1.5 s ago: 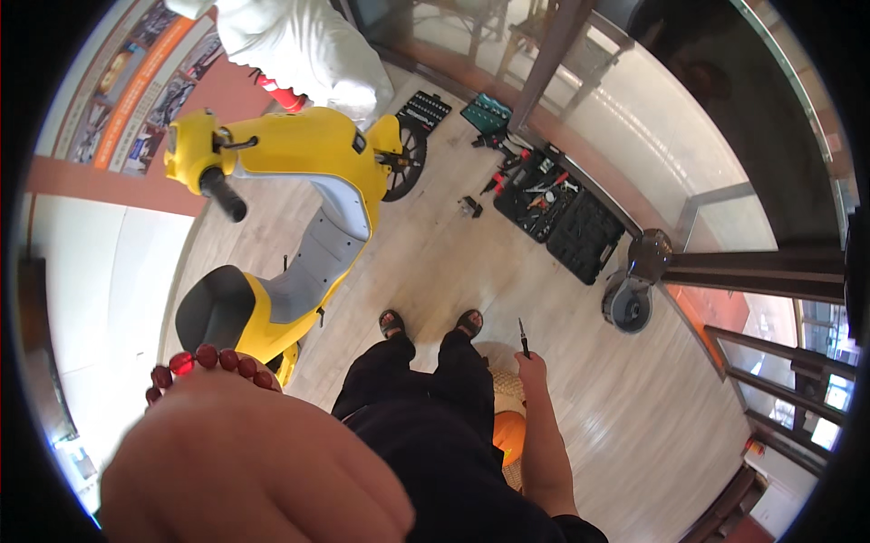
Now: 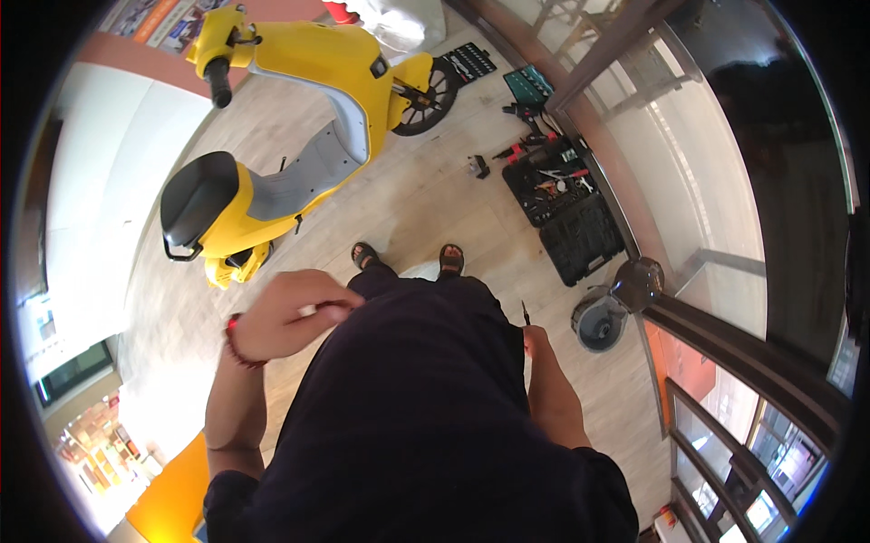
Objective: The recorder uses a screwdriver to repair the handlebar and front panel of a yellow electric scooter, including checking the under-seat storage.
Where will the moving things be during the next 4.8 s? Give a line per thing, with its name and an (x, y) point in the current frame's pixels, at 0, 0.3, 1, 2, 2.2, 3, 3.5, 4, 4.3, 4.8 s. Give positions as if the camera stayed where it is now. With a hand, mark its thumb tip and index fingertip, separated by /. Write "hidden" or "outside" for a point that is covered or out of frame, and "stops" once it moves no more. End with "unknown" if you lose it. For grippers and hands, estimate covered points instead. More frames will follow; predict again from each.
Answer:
black-handled screwdriver: (526, 316) (533, 317) (527, 309) (529, 303) (530, 300) (530, 290) (529, 292) (498, 252) (445, 263) (369, 234)
left hand: (334, 317)/(343, 309) (161, 463)/(173, 460) outside outside outside (167, 538)/outside (299, 306)/(298, 308) (317, 368)/(324, 371) (301, 367)/(308, 367) (279, 372)/(286, 370)
right hand: (516, 325)/(516, 327) (524, 332)/(526, 332) (517, 334)/(519, 321) (519, 317)/(523, 319) (521, 314)/(525, 317) (522, 304)/(524, 307) (525, 305)/(528, 307) (495, 264)/(501, 262) (446, 278)/(453, 281) (371, 249)/(382, 253)

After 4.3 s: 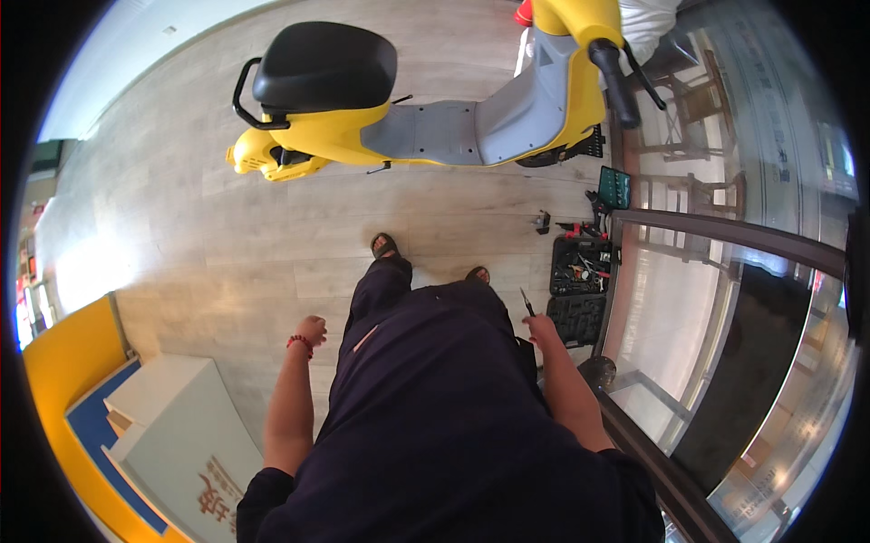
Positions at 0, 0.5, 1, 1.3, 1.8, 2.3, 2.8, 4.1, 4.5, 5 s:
black-handled screwdriver: (529, 307) (491, 248) (437, 180) (428, 170) (373, 214) (324, 105) (282, 82) (285, 129) (270, 127) (383, 67)
black hinged scooter seat: (326, 68) (326, 68) (326, 68) (326, 68) (326, 68) (326, 68) (326, 68) (328, 70) (327, 65) (401, 25)
left hand: (322, 321)/(324, 322) (287, 313)/(291, 313) (268, 310)/(272, 314) (228, 253)/(234, 253) (178, 261)/(183, 264) (155, 214)/(161, 216) (146, 230)/(151, 234) (162, 63)/(164, 64) outside outside
right hand: (524, 319)/(527, 324) (488, 263)/(493, 271) (435, 195)/(441, 201) (424, 184)/(429, 191) (362, 223)/(365, 232) (310, 114)/(314, 130) (267, 91)/(271, 101) (280, 112)/(292, 126) (274, 110)/(286, 123) (384, 49)/(402, 59)

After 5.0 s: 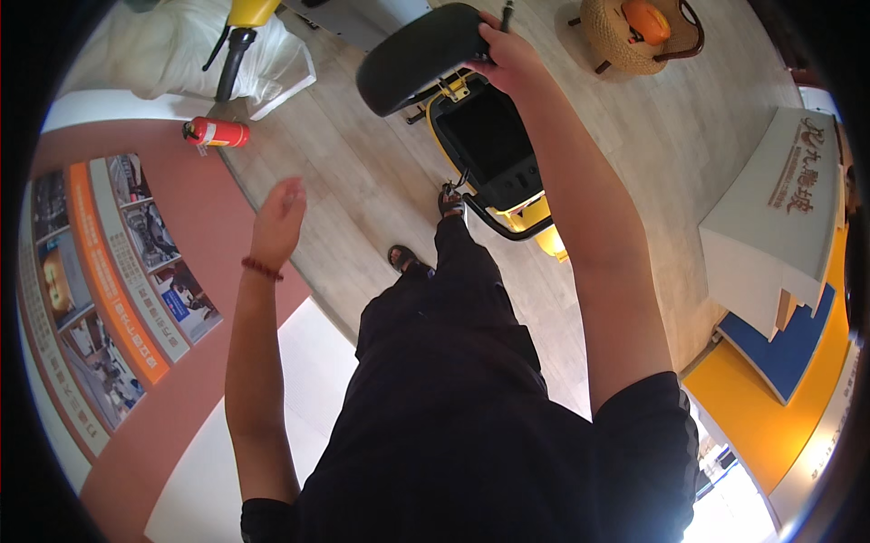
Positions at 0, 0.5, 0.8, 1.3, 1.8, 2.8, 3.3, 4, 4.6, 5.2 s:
black-handled screwdriver: (507, 15) (584, 92) (588, 185) (582, 190) (581, 187) (585, 201) hidden hidden hidden hidden
black hinged scooter seat: (421, 57) (424, 54) (420, 61) (424, 56) (420, 55) (403, 40) (409, 47) stops
left hand: (303, 200)/(300, 183) (399, 90)/(414, 28) (393, 96)/(410, 33) (396, 81)/(416, 19) (394, 82)/(412, 18) (389, 66)/(404, 13) (396, 67)/(405, 15) (394, 69)/(403, 16) stops
right hand: (483, 27)/(478, 15) (571, 98)/(563, 90) (584, 190)/(584, 183) (576, 194)/(575, 193) (576, 194)/(577, 191) (588, 194)/(589, 192) (593, 196)/(597, 195) stops

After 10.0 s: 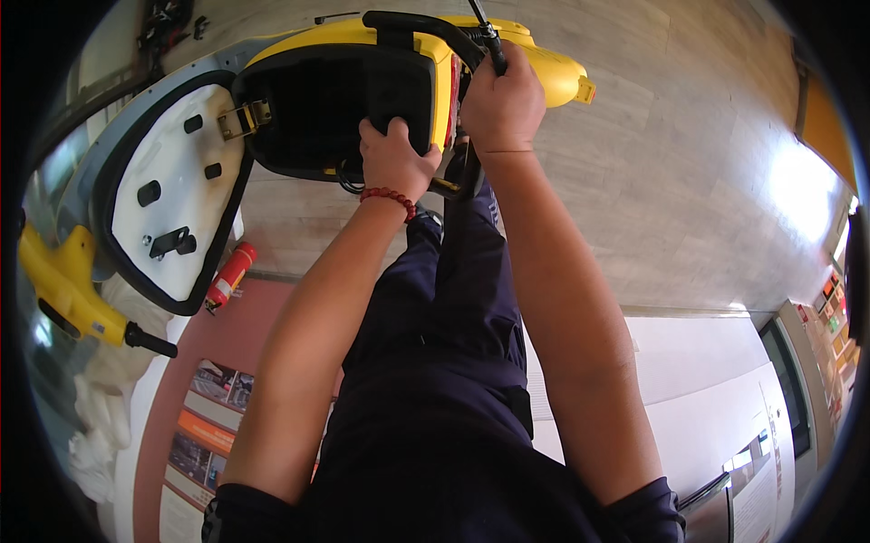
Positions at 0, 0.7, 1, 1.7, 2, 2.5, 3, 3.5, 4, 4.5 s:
black-handled screwdriver: (489, 38) (496, 36) (499, 37) (495, 34) (497, 32) (510, 31) (517, 32) (516, 29) (511, 29) (606, 77)
left hand: (431, 149)/(400, 127) (439, 142)/(405, 123) (434, 144)/(404, 125) (437, 143)/(402, 123) (438, 141)/(406, 120) (440, 146)/(407, 125) (444, 145)/(410, 124) (449, 143)/(408, 122) (390, 249)/(375, 231) (327, 309)/(324, 301)
right hand: (485, 60)/(491, 49) (490, 60)/(493, 49) (490, 61)/(491, 51) (490, 60)/(494, 50) (491, 59)/(495, 50) (499, 55)/(501, 52) (502, 53)/(503, 54) (503, 52)/(504, 52) (501, 50)/(506, 50) (584, 96)/(583, 102)

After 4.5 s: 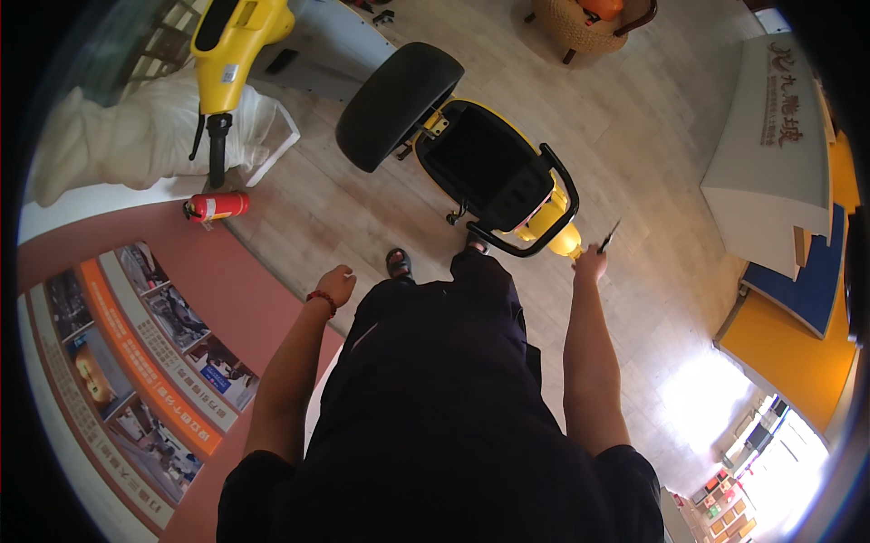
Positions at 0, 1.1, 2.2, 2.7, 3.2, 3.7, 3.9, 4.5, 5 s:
black-handled screwdriver: (608, 239) (555, 310) (414, 38) (410, 25) outside outside outside outside outside
left hand: (353, 278)/(348, 272) (285, 246)/(285, 239) (240, 105)/(209, 69) (238, 110)/(205, 73) (243, 114)/(216, 107) (211, 103)/(214, 102) (212, 85)/(218, 86) (227, 87)/(223, 90) (224, 91)/(221, 88)
right hand: (592, 244)/(588, 248) (540, 308)/(534, 305) (393, 59)/(385, 64) (386, 40)/(378, 43) outside outside outside outside outside

